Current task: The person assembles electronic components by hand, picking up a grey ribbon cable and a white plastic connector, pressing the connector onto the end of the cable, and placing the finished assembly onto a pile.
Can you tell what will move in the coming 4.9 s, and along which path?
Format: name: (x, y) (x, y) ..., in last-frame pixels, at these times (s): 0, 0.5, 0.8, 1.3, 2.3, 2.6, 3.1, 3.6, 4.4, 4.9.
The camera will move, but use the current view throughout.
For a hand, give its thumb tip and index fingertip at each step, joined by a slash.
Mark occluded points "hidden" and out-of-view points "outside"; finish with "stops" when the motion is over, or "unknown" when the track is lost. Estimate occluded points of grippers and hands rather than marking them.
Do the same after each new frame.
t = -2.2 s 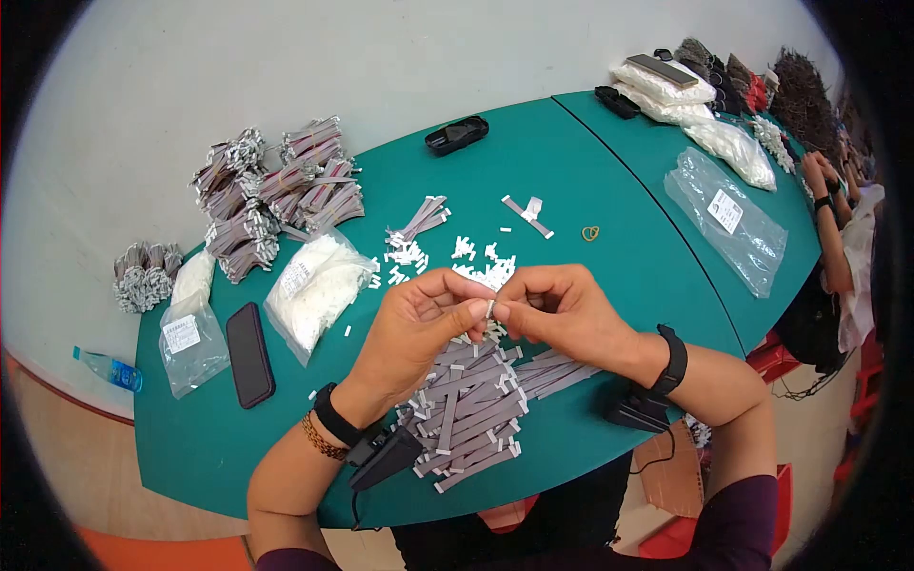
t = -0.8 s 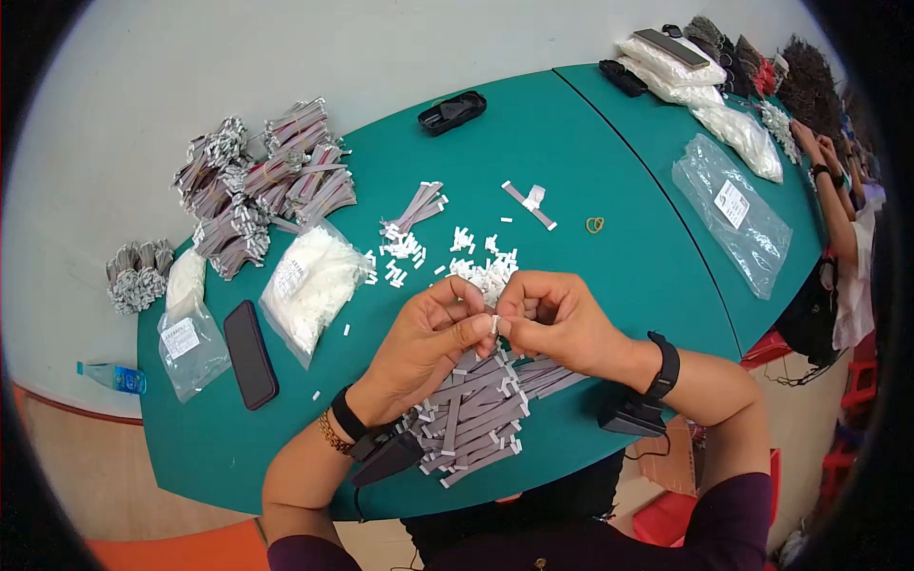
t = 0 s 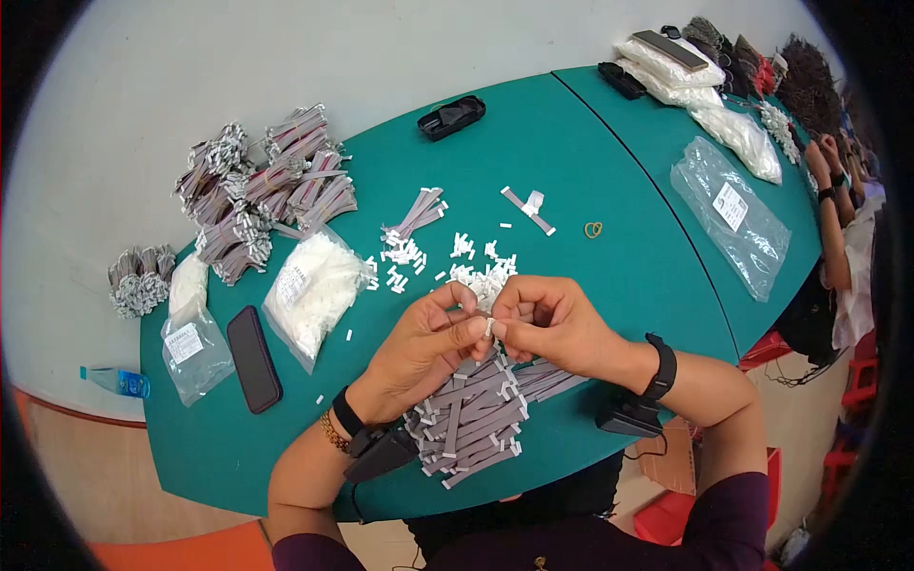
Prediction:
grey ribbon cable: (500, 327) (499, 325) (497, 322) (498, 306) (498, 313) (500, 307) (495, 312) (498, 309) (521, 315) (509, 309)
right hand: (499, 330)/(500, 329) (496, 328)/(500, 333) (498, 320)/(499, 330) (503, 307)/(501, 312) (500, 313)/(499, 318) (504, 309)/(501, 312) (499, 317)/(493, 311) (504, 309)/(501, 307) (501, 319)/(501, 307) (495, 316)/(485, 320)

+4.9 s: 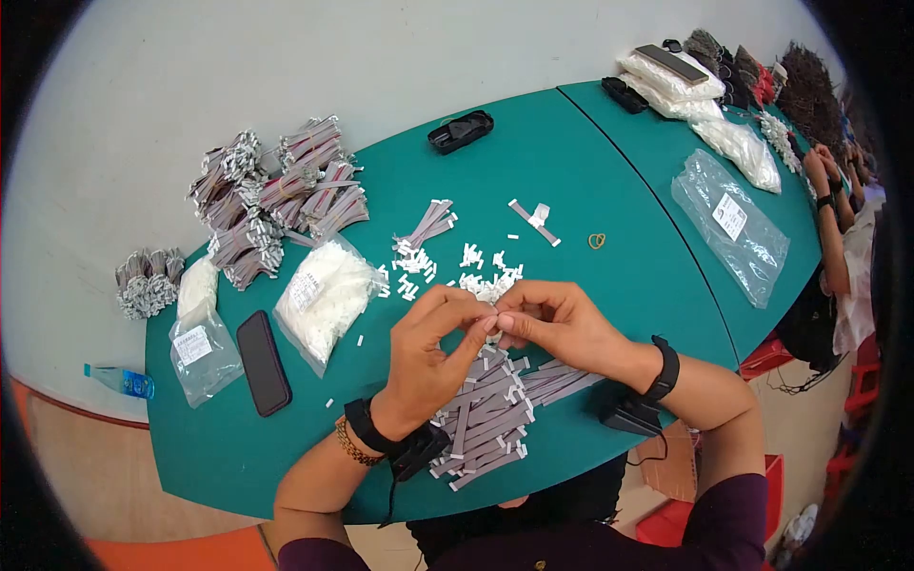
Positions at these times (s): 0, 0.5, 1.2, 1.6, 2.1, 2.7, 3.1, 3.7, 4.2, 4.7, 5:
grey ribbon cable: (517, 314) (513, 319) (512, 307) (522, 314) (526, 316) (527, 319) (527, 320) (531, 325) (530, 329) (510, 315) (505, 312)
right hand: (504, 320)/(495, 325) (514, 322)/(513, 313) (514, 312)/(515, 314) (512, 319)/(509, 312) (512, 321)/(509, 314) (511, 324)/(509, 317) (511, 324)/(511, 319) (512, 327)/(515, 324) (510, 329)/(514, 329) (517, 297)/(507, 304) (506, 316)/(506, 329)

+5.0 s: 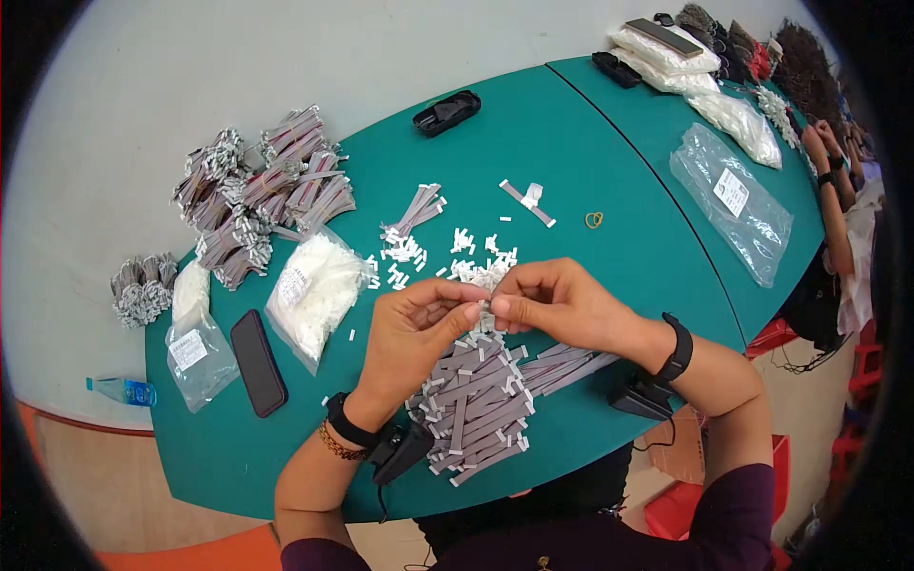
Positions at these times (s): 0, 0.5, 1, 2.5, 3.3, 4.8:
left hand: (476, 309)/(482, 293) (476, 304)/(477, 285) (479, 310)/(486, 295) (476, 302)/(480, 316) stops

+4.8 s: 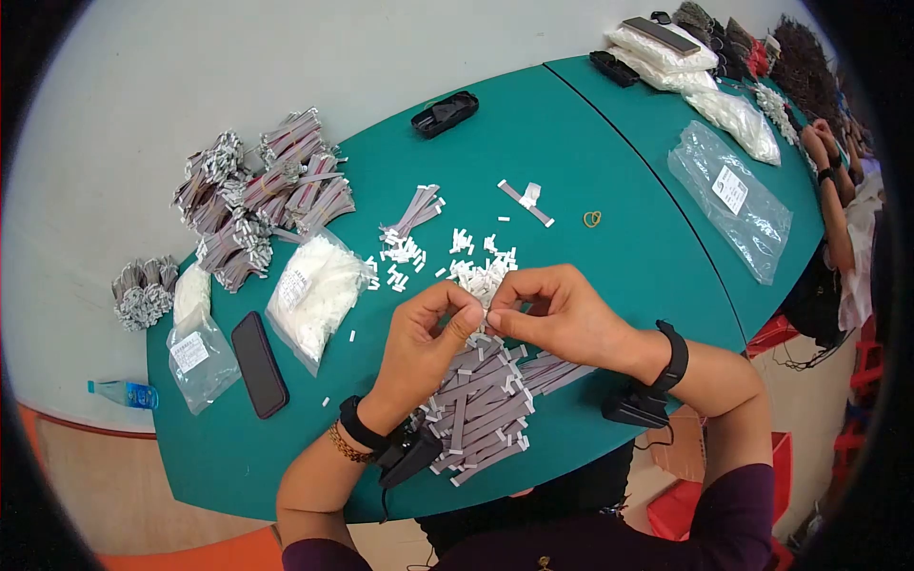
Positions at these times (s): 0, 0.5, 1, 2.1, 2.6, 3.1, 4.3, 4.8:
grey ribbon cable: (494, 314) (493, 316) (484, 304) (504, 285) (513, 327) (513, 337) stops
white plastic connector: (483, 314) (474, 306) (466, 299) hidden hidden hidden hidden hidden
left hand: (483, 310)/(478, 319) (481, 314)/(476, 322) (463, 296)/(462, 307) (485, 325)/(476, 322) (471, 300)/(478, 295) (479, 311)/(482, 302) stops
right hand: (492, 320)/(501, 328) (491, 321)/(496, 318) (494, 309)/(494, 321) (523, 255)/(521, 264) (498, 301)/(494, 313) (497, 313)/(492, 325) stops

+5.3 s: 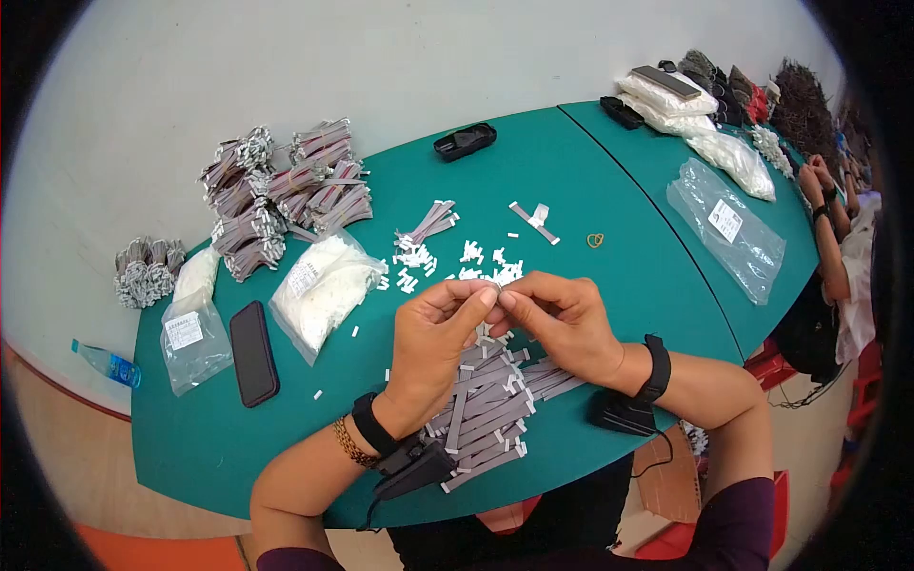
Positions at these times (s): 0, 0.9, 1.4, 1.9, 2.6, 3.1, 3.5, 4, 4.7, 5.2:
grey ribbon cable: (507, 304) (506, 303) (507, 303) (505, 305) (513, 314) (511, 316) (508, 315) (519, 321) stops

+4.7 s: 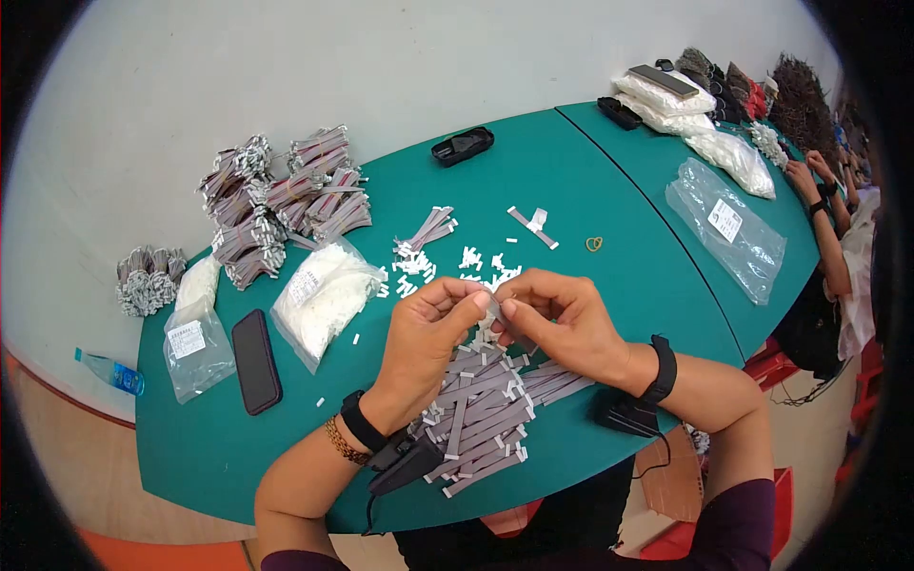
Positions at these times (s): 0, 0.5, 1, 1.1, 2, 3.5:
grey ribbon cable: (514, 331) (516, 325) (512, 328) (509, 331) (503, 314) (486, 304)
left hand: (484, 297)/(488, 296) (493, 303)/(496, 299) (486, 300)/(489, 298) (483, 301)/(487, 299) (485, 303)/(482, 305) (460, 313)/(457, 298)

